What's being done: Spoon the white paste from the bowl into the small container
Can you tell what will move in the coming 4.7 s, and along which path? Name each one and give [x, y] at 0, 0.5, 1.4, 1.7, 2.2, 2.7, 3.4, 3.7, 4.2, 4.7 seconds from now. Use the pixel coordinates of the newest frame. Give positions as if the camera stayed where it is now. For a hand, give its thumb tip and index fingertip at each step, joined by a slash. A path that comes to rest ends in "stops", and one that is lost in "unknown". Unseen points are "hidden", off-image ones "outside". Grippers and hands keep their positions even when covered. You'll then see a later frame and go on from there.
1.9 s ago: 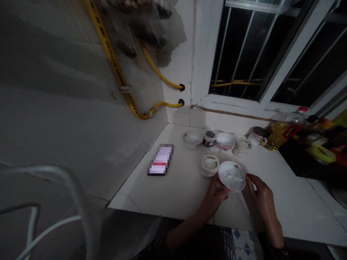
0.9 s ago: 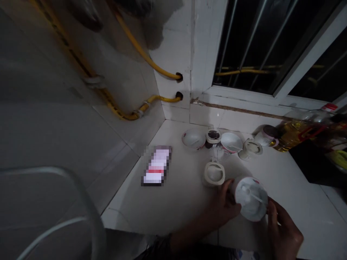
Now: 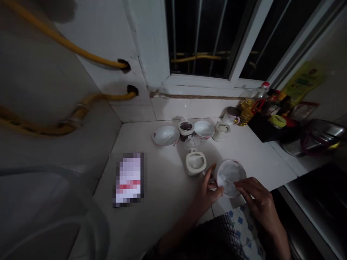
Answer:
small white plastic spoon: [230, 183] [239, 182] [228, 182] [231, 173] [233, 184] [244, 178] [240, 182] [236, 182] [238, 174] [229, 178]
right hand: [240, 187]/[234, 185] [249, 185]/[245, 184] [234, 182]/[231, 184] [240, 176]/[236, 177] [241, 185]/[237, 186] [254, 179]/[248, 179] [249, 184]/[247, 187] [244, 183]/[242, 187] [245, 174]/[243, 179] [237, 179]/[234, 181]

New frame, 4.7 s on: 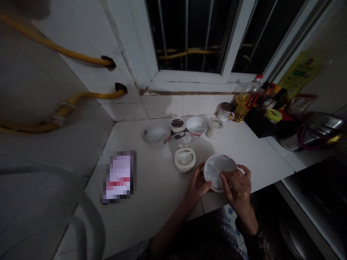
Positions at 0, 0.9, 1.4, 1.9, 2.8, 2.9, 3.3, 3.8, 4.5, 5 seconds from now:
white bowl with red pattern and white paste: [220, 173] [218, 171] [216, 170] [217, 170] [212, 170] stops
small white plastic spoon: [218, 173] [226, 173] [221, 172] [223, 169] [199, 151] [192, 157] [213, 159] [213, 167] [218, 161] [192, 158]
left hand: [213, 182]/[206, 163] [212, 182]/[204, 162] [212, 178]/[204, 165] [211, 176]/[205, 164] [206, 185]/[198, 169] [203, 188]/[197, 172] [192, 189]/[193, 182] [177, 183]/[182, 176] [173, 180]/[175, 171] [179, 178]/[176, 162]
right hand: [225, 174]/[222, 176] [233, 172]/[231, 175] [227, 167]/[225, 173] [232, 162]/[233, 173] [208, 150]/[206, 153] [199, 157]/[198, 159] [223, 154]/[221, 159] [217, 159]/[218, 168] [226, 152]/[229, 164] [199, 156]/[198, 160]

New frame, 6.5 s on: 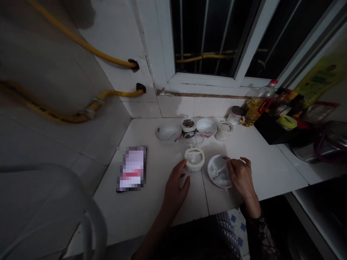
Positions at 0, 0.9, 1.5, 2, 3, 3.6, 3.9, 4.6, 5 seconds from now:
small white plastic spoon: [221, 169] [217, 155] [221, 158] [218, 168] [217, 155] [212, 154] [213, 157] [210, 158] [227, 163]
right hand: [228, 161]/[227, 169] [230, 148]/[228, 159] [233, 154]/[229, 161] [222, 162]/[221, 169] [231, 149]/[228, 158] [225, 151]/[222, 158] [225, 155]/[221, 161] [221, 155]/[219, 162] [235, 156]/[235, 163]

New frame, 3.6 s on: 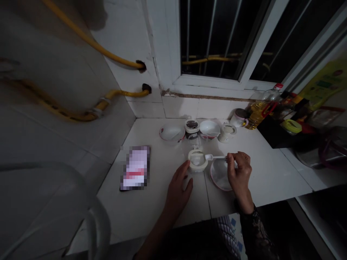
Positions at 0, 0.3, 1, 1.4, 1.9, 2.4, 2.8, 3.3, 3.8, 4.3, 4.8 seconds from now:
small white plastic spoon: [216, 157] [217, 160] [214, 161] [231, 166] [229, 177] [232, 171] [233, 179] [228, 171] [221, 156] [222, 160] [226, 176]
right hand: [229, 154]/[226, 161] [229, 158]/[225, 164] [225, 157]/[223, 164] [239, 159]/[238, 166] [233, 166]/[236, 176] [241, 162]/[243, 174] [241, 170]/[243, 183] [237, 164]/[235, 175] [234, 150]/[231, 161] [234, 157]/[231, 163] [231, 167]/[233, 179]

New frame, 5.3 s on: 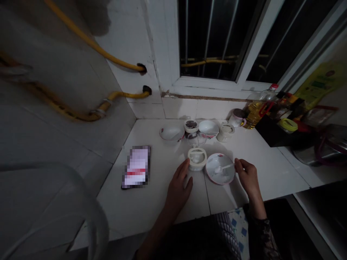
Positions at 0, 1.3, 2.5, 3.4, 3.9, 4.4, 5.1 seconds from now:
small white plastic spoon: [226, 167] [228, 169] [227, 169] [226, 168] [219, 169] [227, 165] [218, 158]
right hand: [234, 158]/[236, 171] [233, 160]/[237, 170] [235, 159]/[239, 173] [235, 158]/[237, 171] [223, 160]/[225, 170] [237, 155]/[238, 168] [230, 154]/[227, 161]

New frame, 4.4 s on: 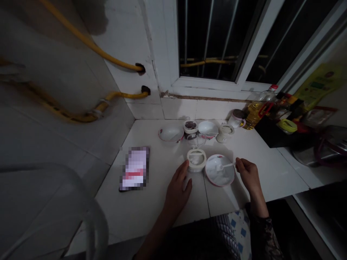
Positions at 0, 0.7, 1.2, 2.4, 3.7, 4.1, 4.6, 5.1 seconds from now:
small white plastic spoon: [227, 166] [218, 159] [217, 168] [207, 157] [202, 155] [205, 156] [225, 161] [219, 173]
right hand: [236, 156]/[238, 170] [230, 155]/[227, 162] [222, 160]/[222, 168] [217, 151]/[215, 158] [209, 148]/[210, 159] [213, 149]/[214, 160] [230, 155]/[233, 166] [224, 166]/[226, 172]

